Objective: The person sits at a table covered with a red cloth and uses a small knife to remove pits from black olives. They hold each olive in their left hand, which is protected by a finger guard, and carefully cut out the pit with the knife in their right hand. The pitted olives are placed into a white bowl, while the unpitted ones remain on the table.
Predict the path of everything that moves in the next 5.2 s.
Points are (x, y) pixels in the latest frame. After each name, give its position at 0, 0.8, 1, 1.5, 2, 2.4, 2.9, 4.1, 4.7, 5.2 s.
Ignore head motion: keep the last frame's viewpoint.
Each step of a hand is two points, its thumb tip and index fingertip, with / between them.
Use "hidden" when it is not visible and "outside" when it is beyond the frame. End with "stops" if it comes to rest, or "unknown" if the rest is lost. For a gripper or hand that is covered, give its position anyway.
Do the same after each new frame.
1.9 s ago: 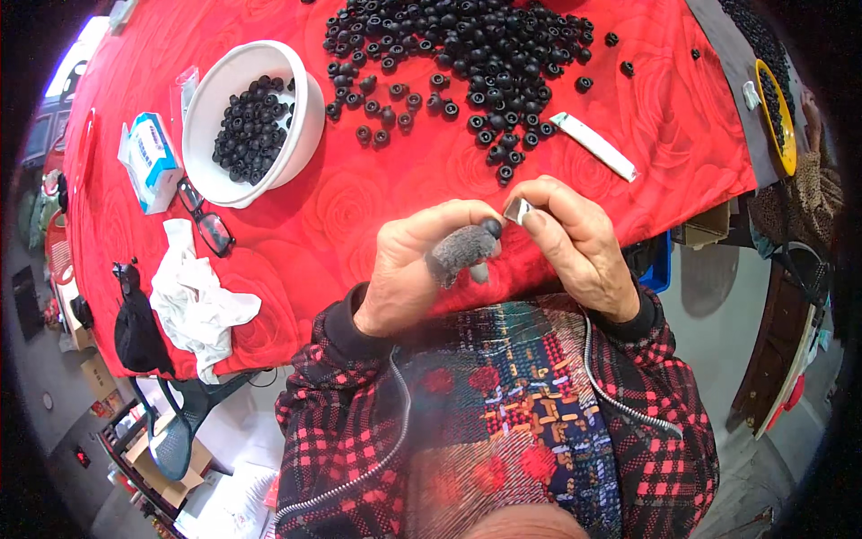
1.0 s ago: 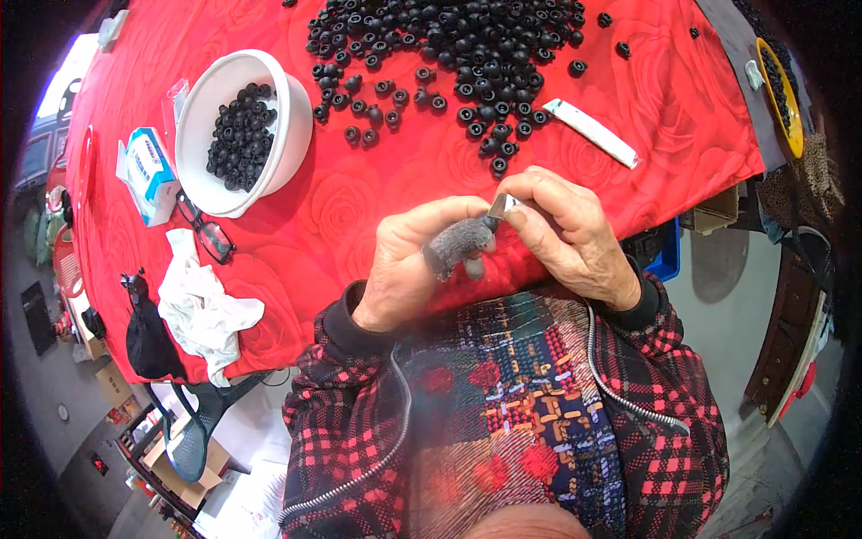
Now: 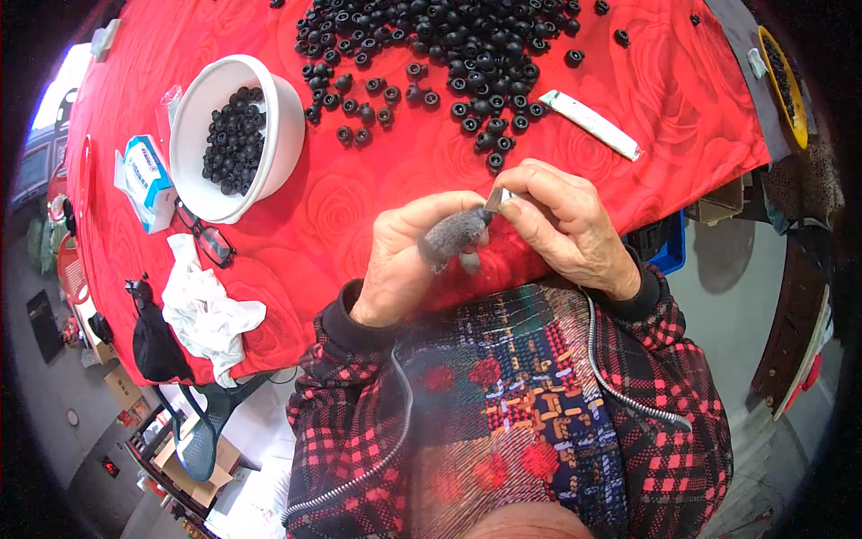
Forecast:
small black olive-like ball: (485, 214) (486, 224) (484, 219) (477, 207) (480, 219) (465, 196) (482, 214) (488, 222) (496, 226) (492, 213)
small knife with white-wrapped handle: (500, 199) (495, 206) (494, 200) (489, 191) (491, 202) (478, 231) (504, 225) (508, 204) (511, 206) (519, 193)
left hand: (462, 224)/(483, 204) (459, 225)/(485, 209) (457, 219)/(480, 205) (455, 211)/(477, 194) (457, 220)/(478, 208) (447, 204)/(465, 187) (457, 216)/(484, 200) (469, 236)/(487, 205) (474, 235)/(496, 212) (484, 231)/(488, 201)
right hand: (508, 207)/(503, 197) (505, 214)/(498, 201) (503, 207)/(497, 195) (499, 196)/(494, 187) (501, 208)/(495, 197) (490, 232)/(489, 220) (494, 232)/(484, 193) (515, 217)/(512, 192) stops

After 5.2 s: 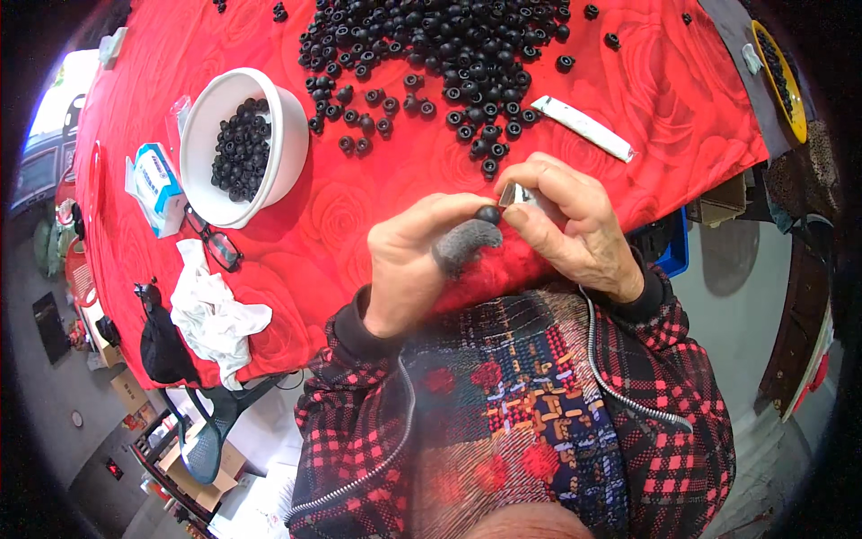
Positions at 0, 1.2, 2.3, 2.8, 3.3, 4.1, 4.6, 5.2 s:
small black olive-like ball: (489, 216) (489, 222) (491, 218) (491, 219) (497, 231) (488, 234) (480, 259) (496, 275)
small knife with white-wrapped handle: (515, 195) (536, 262) (506, 201) (505, 202) (508, 213) (515, 261) (546, 257) (515, 256)
left hand: (481, 234)/(485, 204) (465, 228)/(486, 205) (470, 227)/(488, 205) (471, 229)/(490, 206) (471, 229)/(496, 220) (464, 228)/(497, 222) (453, 277)/(474, 236) (473, 297)/(489, 258)
right hand: (508, 220)/(508, 195) (517, 242)/(504, 204) (515, 215)/(510, 192) (514, 216)/(510, 195) (515, 225)/(509, 206) (497, 250)/(491, 223) (517, 282)/(518, 237) (518, 269)/(513, 240)

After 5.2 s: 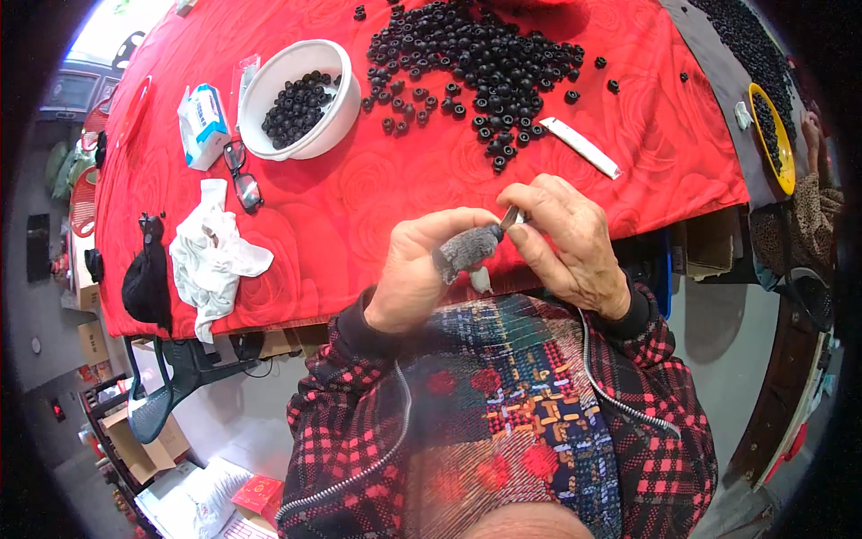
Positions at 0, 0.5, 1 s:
small black olive-like ball: (496, 232) (492, 225) (492, 209)
small knife with white-wrapped handle: (513, 217) (505, 212) (503, 195)
left hand: (474, 244)/(491, 221) (473, 227)/(491, 213) (467, 210)/(490, 201)
right hand: (515, 230)/(514, 202) (506, 224)/(505, 198) (509, 203)/(505, 187)

